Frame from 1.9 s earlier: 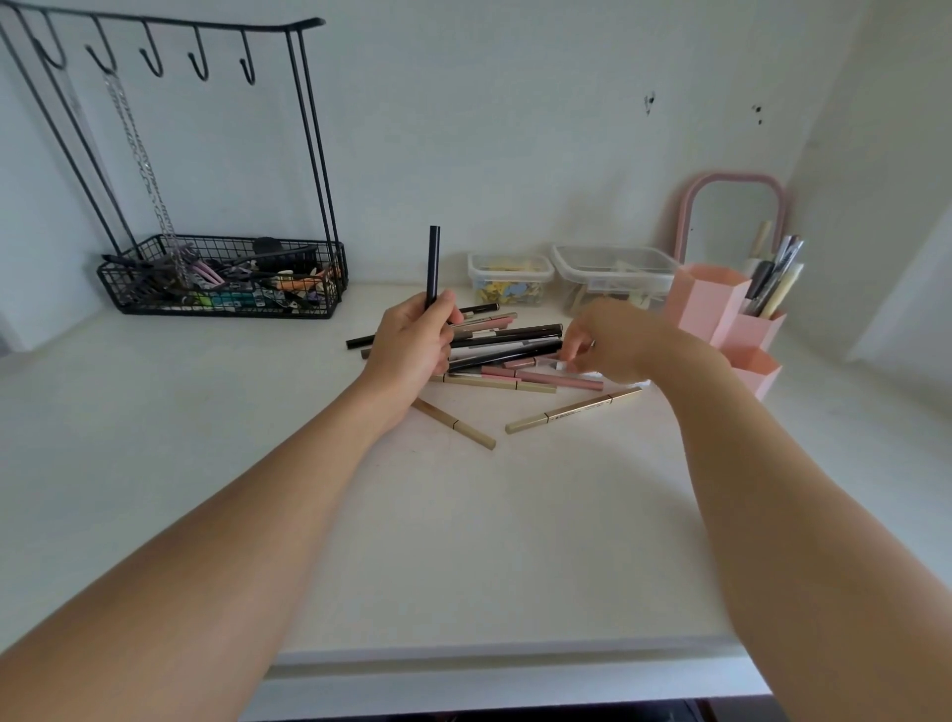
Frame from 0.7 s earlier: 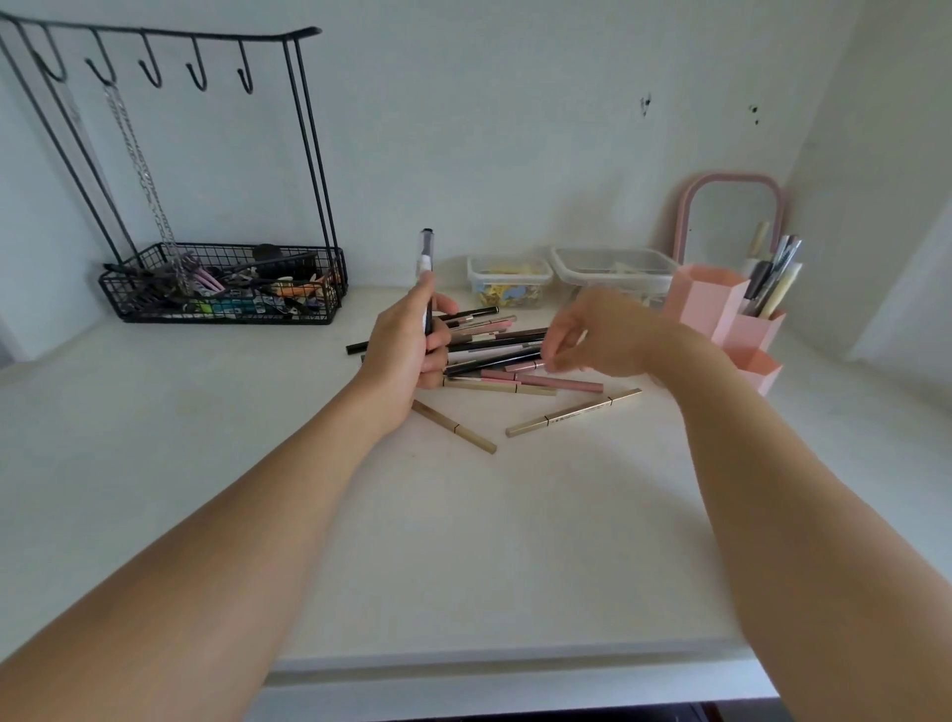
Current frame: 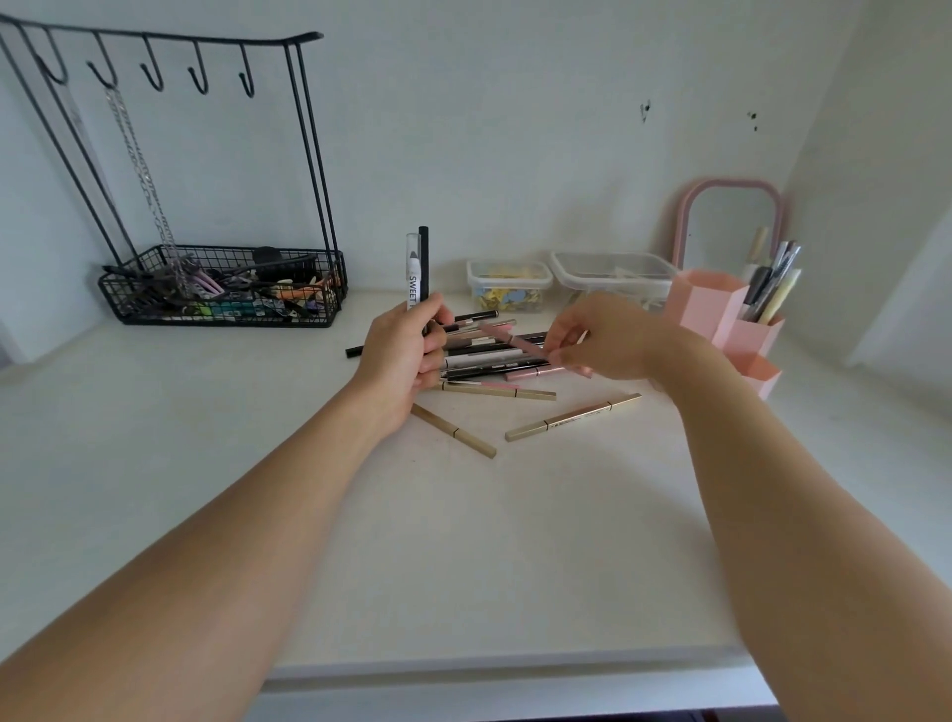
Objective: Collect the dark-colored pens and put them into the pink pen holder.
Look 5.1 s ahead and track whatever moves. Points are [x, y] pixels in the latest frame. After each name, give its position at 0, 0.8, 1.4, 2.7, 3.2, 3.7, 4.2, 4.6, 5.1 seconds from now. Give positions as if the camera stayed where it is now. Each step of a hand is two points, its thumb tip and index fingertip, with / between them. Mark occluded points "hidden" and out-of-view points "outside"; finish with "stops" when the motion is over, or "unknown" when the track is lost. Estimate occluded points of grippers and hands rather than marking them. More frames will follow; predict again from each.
bunch of mostly dark pens: [419, 290] [455, 292] [370, 282] [475, 304] [469, 304] [391, 291] [416, 290] [450, 300] [446, 299]
dusty pink pen: [533, 350] [456, 287] [376, 271] [480, 289] [465, 278] [433, 271] [402, 265] [438, 274] hidden
black pen: [495, 369] [495, 369] [495, 369] [504, 309] [486, 293] [392, 278] [425, 277] [461, 288] hidden
rose pink pen: hidden hidden [550, 376] [550, 376] [550, 376] [545, 378] [529, 324] [479, 292] [455, 287]
left hand: [441, 296]/[446, 320] [478, 297]/[483, 312] [406, 280]/[393, 311] [501, 315]/[499, 350] [502, 312]/[463, 350] [430, 286]/[417, 321] [461, 297]/[430, 333] [505, 323]/[476, 333] [483, 325]/[473, 339]
right hand: [554, 357]/[549, 360] [461, 337]/[459, 337] [552, 348]/[540, 345] [518, 290]/[521, 258] [493, 296]/[489, 257] [560, 376]/[551, 365] [535, 332]/[530, 330] [480, 314]/[480, 302] [474, 314]/[481, 325]

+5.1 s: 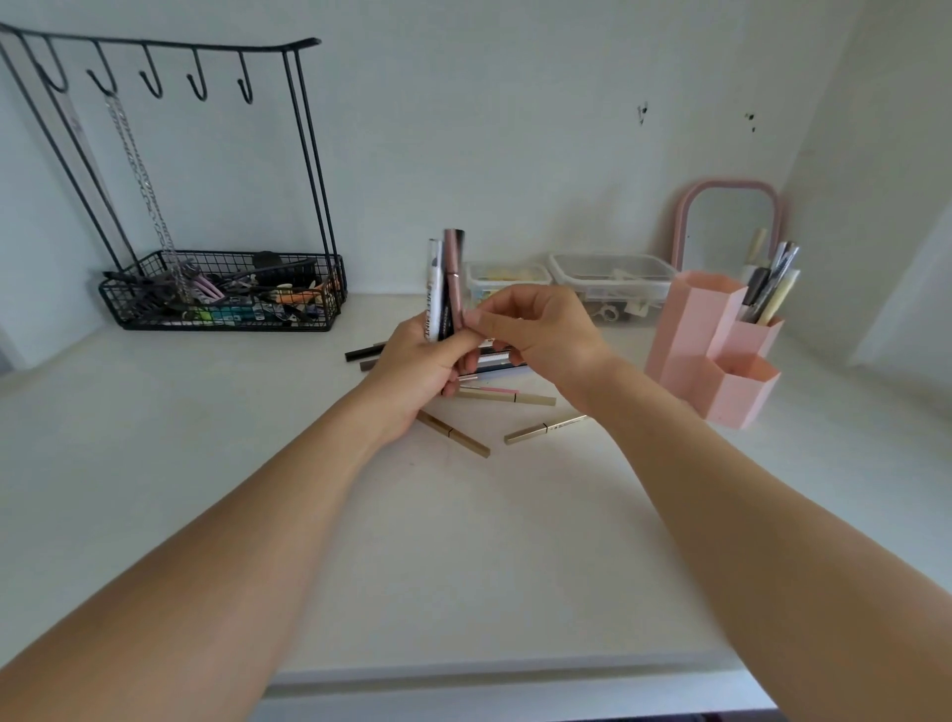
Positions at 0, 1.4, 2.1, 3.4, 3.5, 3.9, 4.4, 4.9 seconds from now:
bunch of mostly dark pens: [445, 302] [387, 287] [408, 294] [417, 296] [419, 296] [409, 294] [394, 292] [404, 292]
rose pink pen: [454, 290] [389, 270] [406, 268] hidden hidden hidden hidden hidden
silver pen with pink ends: [488, 390] [455, 278] [430, 298] [427, 273] hidden hidden hidden hidden
slim gray pen: hidden [494, 387] [494, 387] [451, 297] [447, 305] [429, 313] [411, 273] hidden
navy pen: hidden [480, 371] [480, 371] [480, 371] [480, 371] [480, 371] [480, 371] [498, 322]
left hand: [483, 328]/[472, 342] [431, 273]/[419, 320] [448, 296]/[447, 330] [482, 295]/[471, 320] [481, 302]/[469, 324] [446, 295]/[441, 326] [435, 290]/[427, 320] [444, 285]/[423, 322]
right hand: [473, 317]/[480, 328] [489, 311]/[490, 322] [469, 329]/[479, 339] [462, 330]/[457, 335] [457, 339]/[454, 338] [479, 328]/[488, 320] [528, 365]/[518, 362] [520, 340]/[518, 346]

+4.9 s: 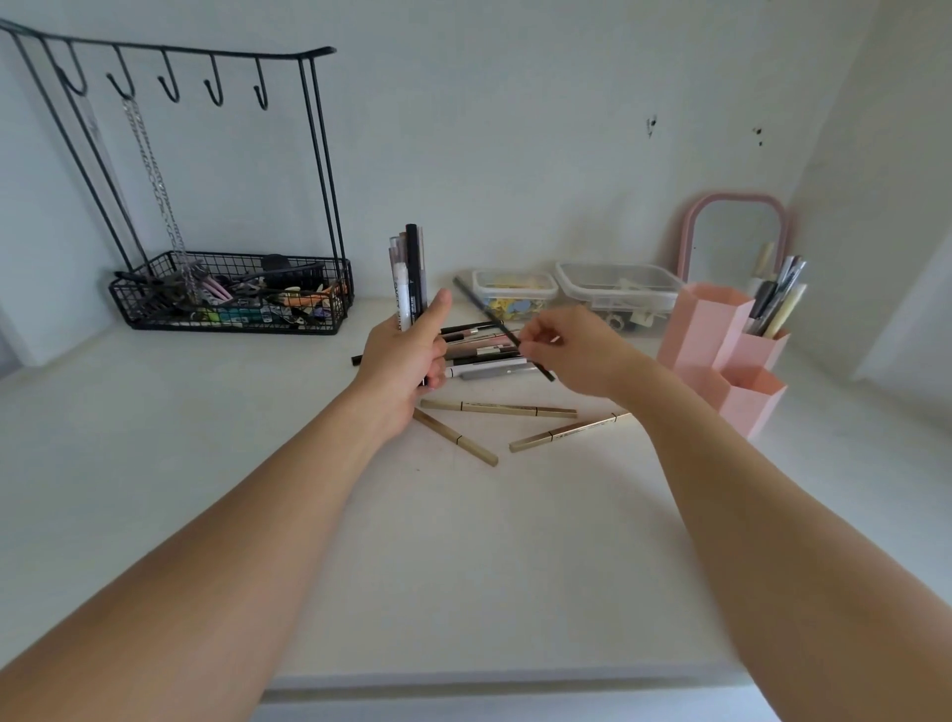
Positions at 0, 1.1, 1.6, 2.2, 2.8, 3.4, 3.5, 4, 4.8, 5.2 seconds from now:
bunch of mostly dark pens: [412, 298] [393, 297] [391, 296] [450, 309] [413, 294] [399, 292] [411, 295] [437, 302] [397, 296] [406, 297]
navy pen: [504, 329] [405, 309] hidden hidden hidden hidden hidden hidden hidden hidden
blue-gray pen: [498, 372] [498, 372] [507, 363] [481, 294] [421, 274] [406, 272] [420, 272] [450, 275] hidden hidden
white pen: hidden [477, 373] [477, 373] [477, 373] [477, 373] [491, 342] [505, 301] [461, 301] [410, 288] [418, 285]
left hand: [452, 292]/[431, 328] [425, 317]/[421, 328] [434, 297]/[411, 327] [510, 344]/[478, 337] [462, 306]/[445, 316] [448, 300]/[437, 320] [457, 307]/[442, 325] [493, 304]/[478, 336] [439, 308]/[423, 325] [451, 301]/[430, 323]
right hand: [526, 348]/[524, 353] [538, 358]/[535, 347] [539, 367]/[538, 368] [482, 338]/[477, 335] [514, 335]/[506, 328] [527, 357]/[527, 358] [522, 335]/[524, 338] [469, 340]/[465, 341] [529, 358]/[520, 350] [537, 368]/[528, 368]

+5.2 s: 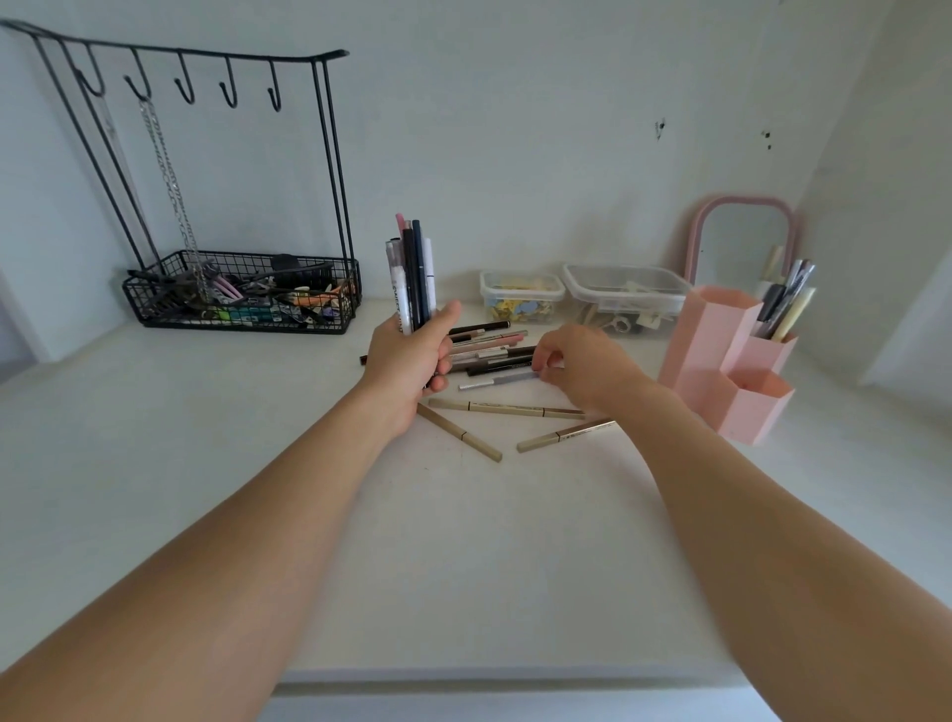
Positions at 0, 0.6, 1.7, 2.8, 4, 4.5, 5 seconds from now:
bunch of mostly dark pens: [415, 298] [440, 298] [411, 292] [533, 321] [764, 217] [769, 219] [722, 247]
white pen: [430, 286] [460, 286] hidden hidden hidden hidden hidden
slim gray and silver pen: [506, 380] [490, 304] [430, 297] hidden hidden hidden hidden
black pen: [503, 365] [503, 365] [538, 397] [546, 350] hidden hidden hidden
left hand: [460, 302]/[439, 323] [488, 303]/[469, 330] [446, 292]/[443, 315] [548, 369]/[536, 376] [509, 348]/[502, 352] stops
right hand: [544, 369]/[535, 369] [492, 336]/[491, 336] [552, 386]/[543, 386] [483, 310]/[480, 307] [712, 181]/[730, 198] [728, 190]/[745, 200] [681, 253]/[688, 263]

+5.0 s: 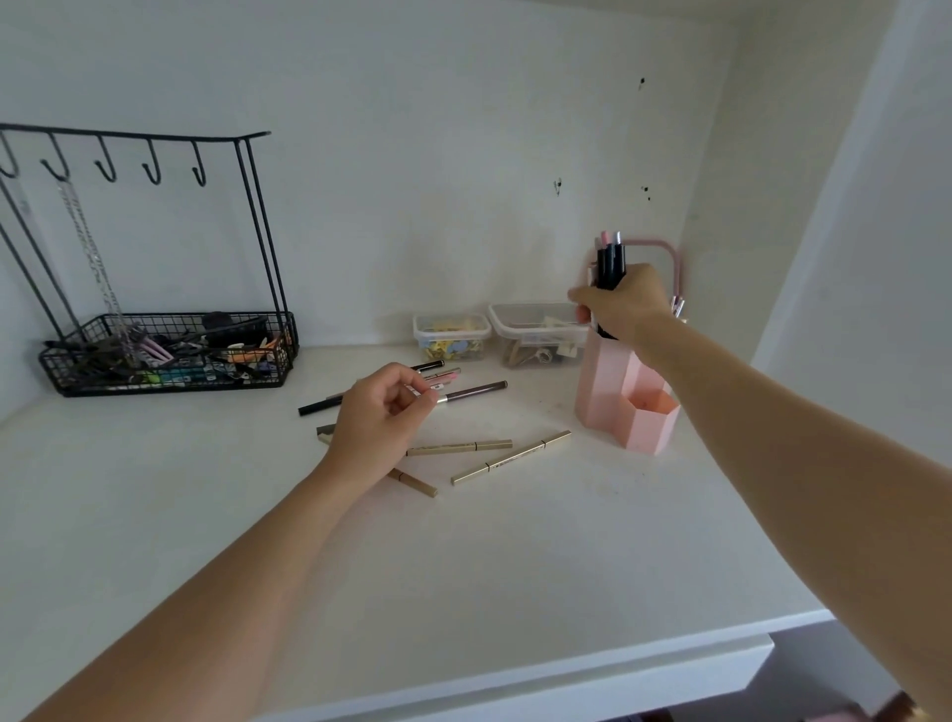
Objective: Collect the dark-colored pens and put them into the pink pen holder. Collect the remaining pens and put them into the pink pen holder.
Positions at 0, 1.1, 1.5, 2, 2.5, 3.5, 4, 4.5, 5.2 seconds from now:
bunch of mostly dark pens: [610, 290] [615, 322] stops
bunch of silver-capped and assorted pens: hidden hidden hidden hidden hidden [389, 347] [381, 338] [368, 346] [374, 349]
brown pen with silver cap: [467, 393] [467, 393] [467, 393] [467, 393] [498, 435] [389, 355] [380, 346] [372, 342] [379, 350]
black pen with silver cap: hidden hidden [412, 409] [456, 401] [456, 401] [461, 399] [418, 337] [359, 345] [367, 346]
slim cream and silver pen: hidden hidden hidden [442, 430] [442, 430] [442, 430] [442, 430] [442, 430] [443, 376]
left hand: [435, 394]/[430, 397] [348, 393]/[328, 387] [418, 414]/[386, 391] [418, 399]/[398, 381] [430, 423]/[417, 401] [396, 365]/[407, 398] [384, 357]/[391, 379] [385, 353]/[387, 385] [389, 354]/[383, 389]
right hand: [579, 296]/[585, 304] [357, 385]/[372, 390] [422, 408]/[424, 402] [511, 395]/[483, 394] [515, 434]/[503, 430] [497, 399]/[490, 391] [435, 384]/[426, 383] [449, 388]/[456, 396] [477, 376]/[476, 383]

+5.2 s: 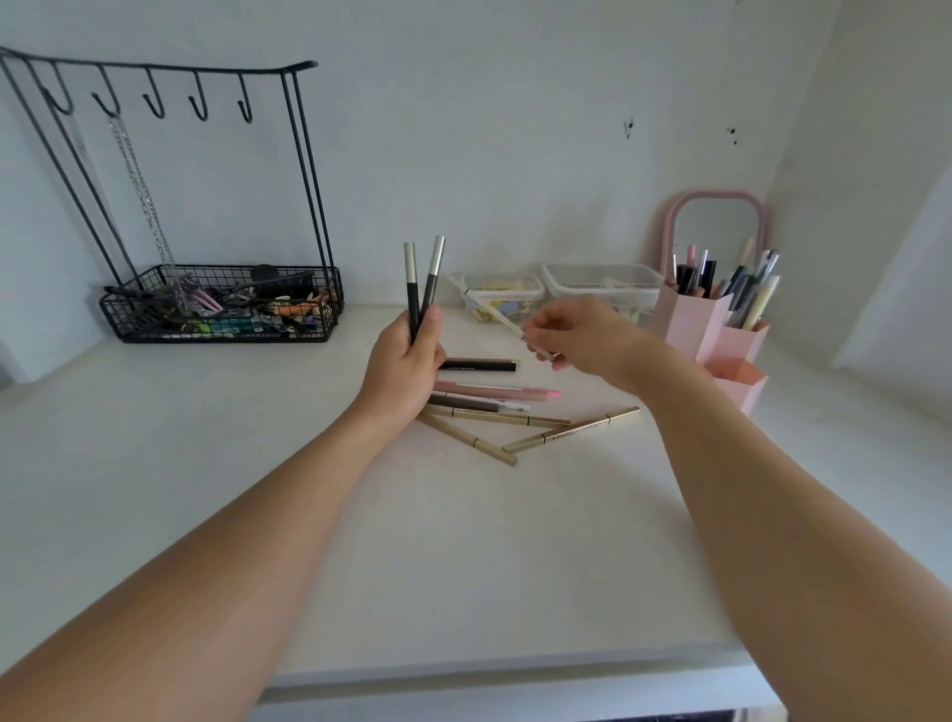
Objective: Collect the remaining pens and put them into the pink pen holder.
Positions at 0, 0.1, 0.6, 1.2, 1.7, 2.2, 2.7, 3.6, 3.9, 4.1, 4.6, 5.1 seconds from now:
bunch of silver-capped and assorted pens: [421, 301] [420, 300] [436, 289] [393, 283] [384, 294] [419, 293] [402, 292] [406, 288] [427, 287] [429, 289] [388, 286] [403, 284]
brown pen with silver cap: [430, 290] [428, 287] hidden hidden hidden hidden [414, 277] hidden hidden hidden hidden hidden
black pen with silver cap: [414, 298] [411, 299] [433, 298] [388, 293] [379, 301] [390, 293] [402, 285] hidden hidden hidden hidden hidden
slim cream and silver pen: [503, 319] [490, 284] [450, 272] [394, 270] [381, 283] [382, 282] [383, 281] hidden hidden hidden hidden hidden
slim mauve pen: [480, 359] [480, 359] [480, 359] [480, 359] [477, 345] [425, 295] [393, 284] [405, 276] hidden hidden hidden hidden
black pen with lettering: [476, 366] [476, 366] [476, 366] [476, 366] [476, 366] [476, 366] [476, 366] [454, 284] [433, 284] [431, 286] [384, 277] [403, 275]
left hand: [437, 306]/[429, 344] [440, 303]/[428, 342] [467, 294]/[480, 333] [418, 291]/[415, 322] [405, 302]/[402, 327] [468, 297]/[446, 326] [429, 302]/[425, 335] [440, 287]/[435, 325] [461, 294]/[452, 327] [459, 306]/[453, 331] [427, 299]/[408, 327] [438, 293]/[416, 337]
right hand: [530, 335]/[529, 343] [505, 325]/[501, 333] [455, 339]/[447, 345] [501, 360]/[493, 355] [504, 355]/[508, 356] [441, 351]/[440, 356] [471, 336]/[471, 341] [464, 315]/[458, 330] [449, 330]/[443, 337] [447, 341]/[440, 343] [507, 375]/[505, 376] [521, 389]/[540, 388]

